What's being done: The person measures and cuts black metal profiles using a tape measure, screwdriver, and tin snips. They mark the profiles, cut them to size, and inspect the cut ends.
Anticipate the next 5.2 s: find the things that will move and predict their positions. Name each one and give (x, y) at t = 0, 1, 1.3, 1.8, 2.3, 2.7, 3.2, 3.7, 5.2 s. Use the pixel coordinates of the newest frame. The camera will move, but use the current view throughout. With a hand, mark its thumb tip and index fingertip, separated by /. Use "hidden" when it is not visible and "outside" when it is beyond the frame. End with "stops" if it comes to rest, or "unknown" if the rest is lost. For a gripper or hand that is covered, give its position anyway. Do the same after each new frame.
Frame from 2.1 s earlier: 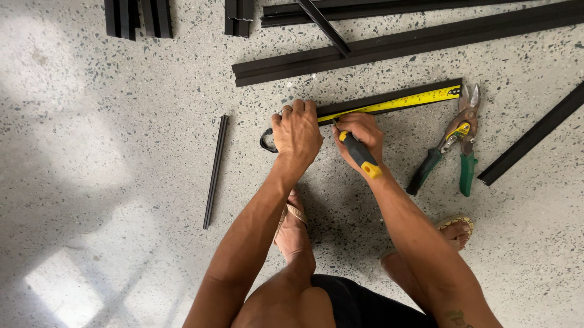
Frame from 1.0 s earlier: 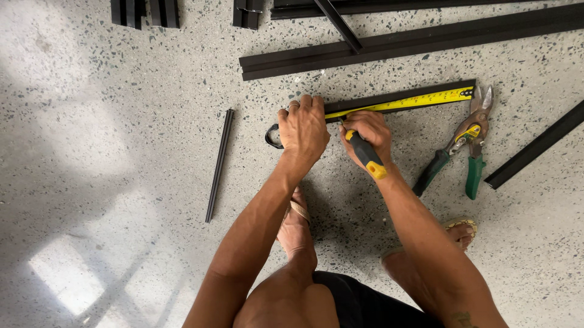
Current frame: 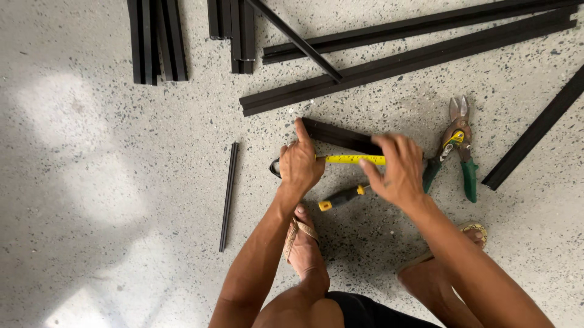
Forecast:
short black metal profile: (360, 143) (406, 122) (356, 154) (318, 157) (308, 170) (303, 177) (304, 181) (306, 180) (303, 185)
gray and yellow tape measure: (288, 167) (288, 176) (278, 175) stops
green-handled tin snips: (454, 145) (454, 145) (454, 145) (454, 145) (412, 186) (396, 195) (401, 196) (402, 197) (395, 202)
left hand: (321, 158)/(291, 108) (326, 162)/(300, 130) (381, 138)/(360, 102) (366, 146)/(344, 110) (349, 156)/(335, 124) (346, 165)/(333, 132) (352, 171)/(341, 140) (353, 173)/(345, 141) (351, 173)/(340, 148)
right hand: (351, 152)/(368, 125) (387, 124)/(401, 119) (335, 174)/(352, 148) (404, 180)/(484, 151) (411, 219)/(415, 182) (408, 227)/(406, 185) (412, 231)/(409, 183) (413, 235)/(411, 186) (412, 239)/(406, 202)

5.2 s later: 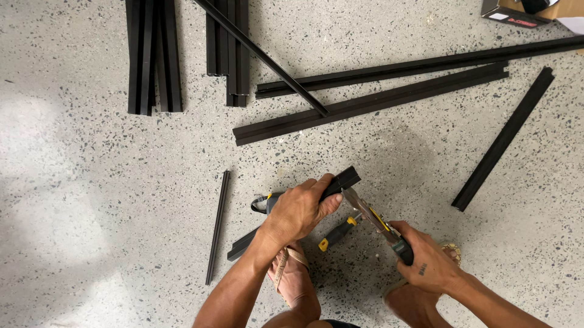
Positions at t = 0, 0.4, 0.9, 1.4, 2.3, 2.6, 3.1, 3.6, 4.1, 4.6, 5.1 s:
short black metal profile: (297, 211) (297, 210) (296, 208) (293, 203) (333, 182) (337, 171) (325, 161) (350, 168) (361, 134) (384, 139) (381, 139)
green-handled tin snips: (381, 226) (381, 225) (378, 225) (379, 221) (393, 214) (390, 213) (373, 217) (372, 220) (383, 242) (378, 244) (374, 245)
left hand: (342, 199)/(330, 176) (341, 198)/(329, 175) (339, 199)/(327, 174) (336, 194)/(322, 167) (324, 174)/(324, 156) (317, 169)/(313, 149) (332, 187)/(315, 160) (319, 176)/(328, 173) (351, 167)/(357, 157) (359, 178)/(362, 177) (356, 180)/(360, 177)
right hand: (398, 262)/(389, 226) (392, 260)/(386, 227) (386, 258)/(386, 231) (390, 262)/(387, 218) (384, 256)/(389, 225) (379, 254)/(385, 225) (368, 259)/(369, 232) (373, 267)/(374, 233) (406, 295)/(397, 245) (412, 302)/(395, 240) (404, 302)/(388, 238)

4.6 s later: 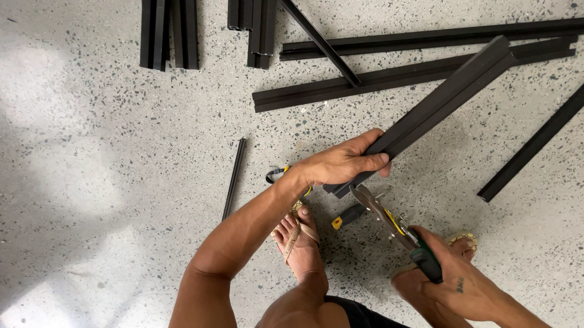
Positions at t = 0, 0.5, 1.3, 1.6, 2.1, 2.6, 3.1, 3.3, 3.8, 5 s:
short black metal profile: (422, 116) (419, 116) (409, 123) (409, 121) (416, 98) (379, 77) (375, 59) (389, 53) (409, 59) (398, 94)
green-handled tin snips: (398, 229) (394, 230) (385, 223) (384, 220) (377, 191) (366, 171) (363, 162) (369, 159) (379, 165) (375, 185)
left hand: (387, 157)/(390, 157) (385, 159)/(387, 156) (379, 157)/(376, 164) (377, 156)/(375, 163) (388, 120)/(380, 131) (368, 85)/(366, 99) (361, 73)/(361, 87) (372, 67)/(373, 82) (392, 68)/(390, 87) (383, 101)/(384, 117)
right hand: (425, 288)/(413, 225) (417, 287)/(407, 222) (400, 277)/(405, 221) (412, 271)/(403, 226) (405, 240)/(400, 203) (390, 215)/(386, 183) (387, 210)/(387, 177) (400, 208)/(396, 175) (407, 213)/(407, 189) (406, 232)/(403, 207)

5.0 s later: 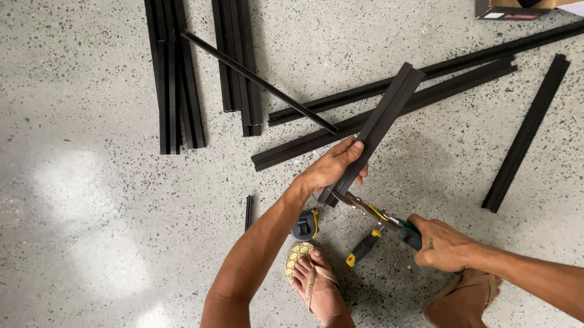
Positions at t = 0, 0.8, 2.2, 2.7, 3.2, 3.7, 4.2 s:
short black metal profile: (372, 134) (347, 110) (344, 108) (343, 112) (352, 122) (358, 133) (345, 141)
green-handled tin snips: (380, 217) (346, 184) (348, 188) (356, 198) (360, 207) (360, 218) (354, 222)
left hand: (360, 143)/(367, 155) (337, 124)/(339, 136) (330, 117)/(341, 132) (320, 126)/(334, 140) (326, 136)/(343, 152) (334, 149)/(348, 162) (352, 143)/(353, 154)
right hand: (420, 258)/(412, 233) (360, 206)/(366, 188) (378, 218)/(371, 180) (394, 233)/(383, 189) (396, 235)/(389, 210) (394, 242)/(389, 230) (387, 251)/(378, 215)

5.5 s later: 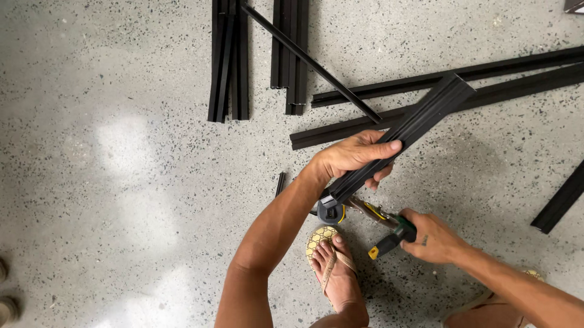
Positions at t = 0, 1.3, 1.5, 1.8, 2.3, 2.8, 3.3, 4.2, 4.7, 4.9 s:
short black metal profile: (400, 138) (270, 112) (264, 114) (263, 117) (431, 209) (276, 115) (301, 135) (320, 152) (349, 172) (356, 181)
green-handled tin snips: (378, 215) (399, 218) (396, 217) (395, 216) (408, 222) (428, 177) (473, 93) (429, 145) (415, 151) (401, 153)
small black metal offcut: hidden hidden hidden hidden hidden (412, 116) (490, 18) (419, 18) stops
left hand: (399, 143)/(397, 157) (288, 107)/(287, 95) (278, 108)/(278, 96) (277, 111)/(280, 99) (411, 195)/(441, 182) (261, 96)/(274, 92) (295, 125)/(308, 123) (303, 151)/(311, 141) (332, 160)/(362, 161) (341, 167)/(379, 174)
right hand: (404, 245)/(403, 225) (424, 274)/(409, 245) (422, 273)/(416, 249) (421, 273)/(413, 245) (417, 252)/(419, 241) (436, 236)/(428, 207) (459, 154)/(446, 133) (387, 200)/(395, 174) (366, 197)/(376, 169) (361, 196)/(370, 184)

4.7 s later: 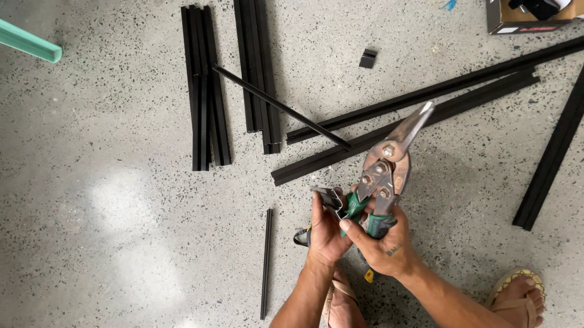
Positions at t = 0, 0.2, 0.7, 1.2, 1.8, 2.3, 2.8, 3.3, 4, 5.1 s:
short black metal profile: (330, 201) (337, 210) (336, 208) (342, 219) (329, 219) (306, 216) (306, 218) (305, 220) (308, 221) (322, 229)
green-handled tin snips: (381, 176) (370, 179) (363, 171) (438, 153) (424, 182) (444, 208) (444, 208) (441, 209) (440, 215) (437, 185)
left hand: (313, 193)/(340, 189) (323, 197)/(360, 198) (325, 208)/(328, 191) (306, 178)/(370, 193) (311, 188)/(362, 208) (315, 202)/(345, 216) (316, 205)/(344, 218) (315, 204)/(345, 221) (317, 206)/(346, 222) (321, 191)/(349, 225)
right hand: (345, 225)/(350, 197) (341, 225)/(348, 211) (339, 221)/(351, 201) (413, 227)/(416, 186) (430, 239)/(428, 184) (504, 244)/(470, 177) (504, 241)/(474, 184) (495, 245)/(466, 188) (491, 250)/(461, 200) (447, 229)/(454, 191)

